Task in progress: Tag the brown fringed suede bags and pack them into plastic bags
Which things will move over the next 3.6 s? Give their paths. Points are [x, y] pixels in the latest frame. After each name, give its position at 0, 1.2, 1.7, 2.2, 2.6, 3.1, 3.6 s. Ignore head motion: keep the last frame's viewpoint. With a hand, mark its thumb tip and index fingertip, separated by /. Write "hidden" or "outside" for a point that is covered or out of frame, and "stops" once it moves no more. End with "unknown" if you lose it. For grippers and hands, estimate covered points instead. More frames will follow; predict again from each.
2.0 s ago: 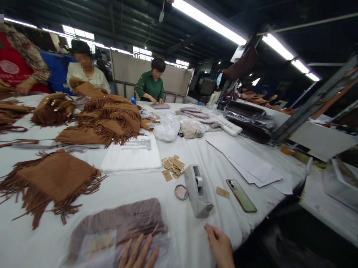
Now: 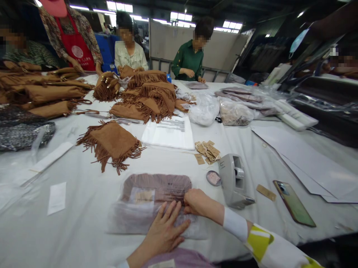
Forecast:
piece of clear tape: hidden [249, 191] [252, 202] [242, 220] [166, 195] [127, 204] [132, 203]
left hand: [183, 239]/[190, 220] [131, 228]/[131, 210] unknown
right hand: [185, 209]/[187, 207] [247, 194]/[245, 192] [257, 203]/[255, 205] [243, 214]/[240, 218] [168, 195]/[168, 199] [129, 203]/[133, 203] [133, 207]/[131, 186]

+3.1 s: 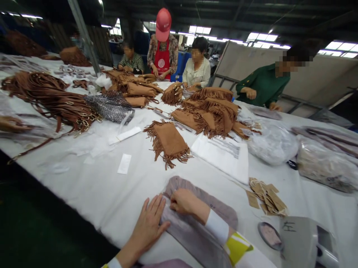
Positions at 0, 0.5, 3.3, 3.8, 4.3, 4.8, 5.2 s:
brown fringed suede bag: [169, 140] [169, 140] [209, 203] [188, 183] [251, 204] [209, 221] [195, 216]
left hand: [166, 220]/[166, 200] [167, 220]/[167, 201] [195, 194]/[203, 193] [191, 186]/[191, 185] [183, 159]/[190, 161] [158, 219]/[162, 205] [168, 211]/[165, 194]
right hand: [172, 205]/[173, 206] [172, 209]/[174, 189] unknown

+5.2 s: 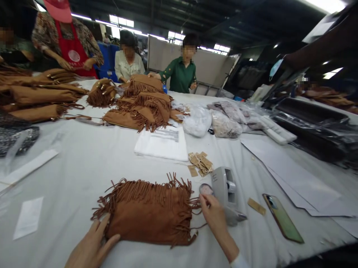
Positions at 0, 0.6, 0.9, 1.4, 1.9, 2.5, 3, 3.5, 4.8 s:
brown fringed suede bag: [148, 214] [151, 213] [151, 211] [153, 211] [152, 210] [152, 200] [152, 193] [146, 195] [147, 207]
kraft paper tag with string: hidden hidden hidden hidden [202, 162] [204, 169] hidden hidden [130, 246]
left hand: [115, 231]/[110, 212] [119, 225]/[113, 211] stops
right hand: [201, 197]/[198, 196] [182, 163]/[182, 166] [188, 155]/[186, 157] [183, 165]/[183, 168] [202, 143]/[199, 145] [203, 147]/[203, 150] unknown

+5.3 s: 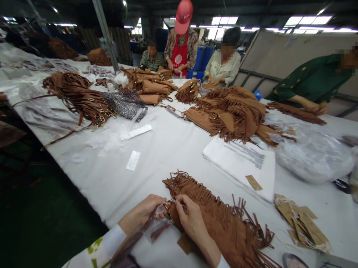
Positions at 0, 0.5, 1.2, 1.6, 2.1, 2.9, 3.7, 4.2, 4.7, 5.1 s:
brown fringed suede bag: [218, 226] [215, 222] [216, 217] stops
kraft paper tag with string: [185, 243] [185, 243] [186, 234] [181, 222] [182, 223] [175, 226] [173, 204] [174, 201] stops
left hand: [168, 199]/[168, 207] [169, 205]/[170, 206] [165, 186]/[164, 191] [169, 178]/[169, 182] [172, 196]/[171, 199] [167, 188]/[167, 189] [173, 193]/[178, 187] [174, 192]/[178, 183] [172, 193]/[175, 181] [177, 196]/[181, 182]
right hand: [178, 201]/[176, 205] [178, 209]/[176, 215] [176, 198]/[172, 200] [171, 192]/[170, 198] [173, 191]/[173, 197] [180, 227]/[168, 221] [174, 200]/[169, 189] [173, 198]/[173, 183] [183, 187]/[179, 189] [177, 190]/[174, 191]

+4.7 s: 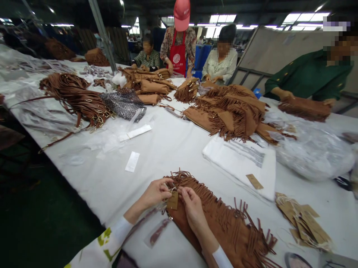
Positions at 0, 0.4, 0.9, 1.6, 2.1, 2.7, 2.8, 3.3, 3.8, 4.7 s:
brown fringed suede bag: [218, 222] [218, 222] [218, 222] [218, 222] [218, 222] [223, 227] [223, 230] [219, 230] [218, 235] [218, 243]
kraft paper tag with string: [173, 199] [173, 202] [156, 181] [166, 178] [161, 166] [160, 177] stops
left hand: [172, 195]/[175, 182] [177, 197]/[181, 182] [153, 178]/[152, 174] [164, 174]/[161, 171] [161, 161]/[157, 160] [160, 209]/[158, 204] [159, 209]/[157, 208] [162, 212]/[162, 209] [175, 207]/[167, 210] [156, 227]/[155, 220]
right hand: [183, 188]/[179, 190] [177, 191]/[174, 192] [176, 192]/[175, 191] [180, 191]/[179, 190] [180, 192]/[180, 187] [174, 198]/[173, 193] [171, 207]/[171, 196] [169, 211]/[166, 203] [169, 211]/[166, 204] [169, 208]/[164, 201]

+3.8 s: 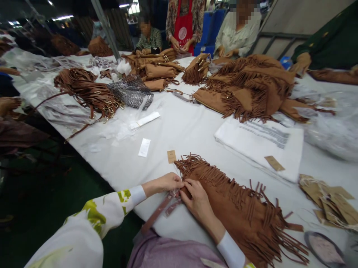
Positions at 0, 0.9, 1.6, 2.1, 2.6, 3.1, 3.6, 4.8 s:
brown fringed suede bag: [235, 208] [235, 214] [237, 213] [230, 209] [233, 216] [236, 216] [235, 215] [224, 220]
left hand: [188, 187]/[181, 190] [172, 204]/[170, 198] [178, 190]/[175, 196] [180, 194]/[174, 202] [188, 205]/[180, 204] [185, 199]/[178, 200] [191, 199]/[187, 202] [176, 205]/[181, 196]
right hand: [183, 191]/[180, 184] [183, 188]/[177, 182] [180, 186]/[177, 187] [227, 226]/[218, 213] outside/[285, 259] outside outside [252, 236]/[243, 225]

